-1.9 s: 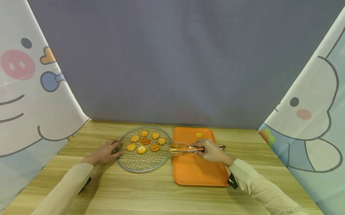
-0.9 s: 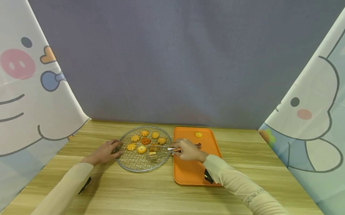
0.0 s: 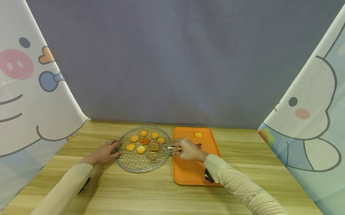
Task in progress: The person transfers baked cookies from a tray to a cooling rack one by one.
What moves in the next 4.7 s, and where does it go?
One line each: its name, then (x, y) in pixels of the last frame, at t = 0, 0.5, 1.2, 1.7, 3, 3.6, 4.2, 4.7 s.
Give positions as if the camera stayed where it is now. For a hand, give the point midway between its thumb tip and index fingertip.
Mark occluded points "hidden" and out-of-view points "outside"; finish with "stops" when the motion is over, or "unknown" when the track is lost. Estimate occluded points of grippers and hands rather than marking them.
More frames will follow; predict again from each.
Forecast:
metal tongs: (172, 149) (181, 146) (202, 143) (213, 140) (216, 139) stops
right hand: (169, 152) (178, 149) (200, 145) (211, 142) (215, 140) stops

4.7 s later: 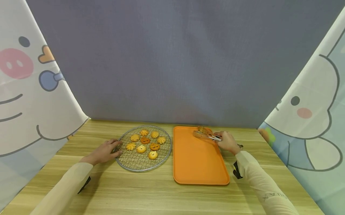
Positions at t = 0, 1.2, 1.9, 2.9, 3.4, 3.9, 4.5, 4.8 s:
metal tongs: (216, 138) (216, 138) (215, 139) (216, 138) (211, 139) (204, 141) (189, 145) (181, 147)
star-shaped ridged yellow cookie: (200, 131) (200, 131) (200, 130) (199, 130) (192, 131) (184, 135) (167, 144) (157, 148)
right hand: (215, 139) (214, 139) (215, 140) (215, 139) (209, 140) (202, 143) (187, 147) (177, 150)

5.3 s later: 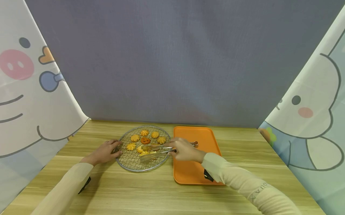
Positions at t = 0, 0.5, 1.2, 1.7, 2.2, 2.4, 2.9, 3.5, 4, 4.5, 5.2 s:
metal tongs: (167, 149) (160, 151) (159, 152) (162, 151) (172, 147) (177, 145) (198, 140) (217, 138) (231, 139) (238, 142) (240, 145)
star-shaped ridged yellow cookie: (144, 155) (137, 158) stops
right hand: (164, 152) (156, 155) (156, 156) (158, 154) (167, 149) (173, 147) (193, 143) (215, 140) (230, 140) (240, 142) (243, 146)

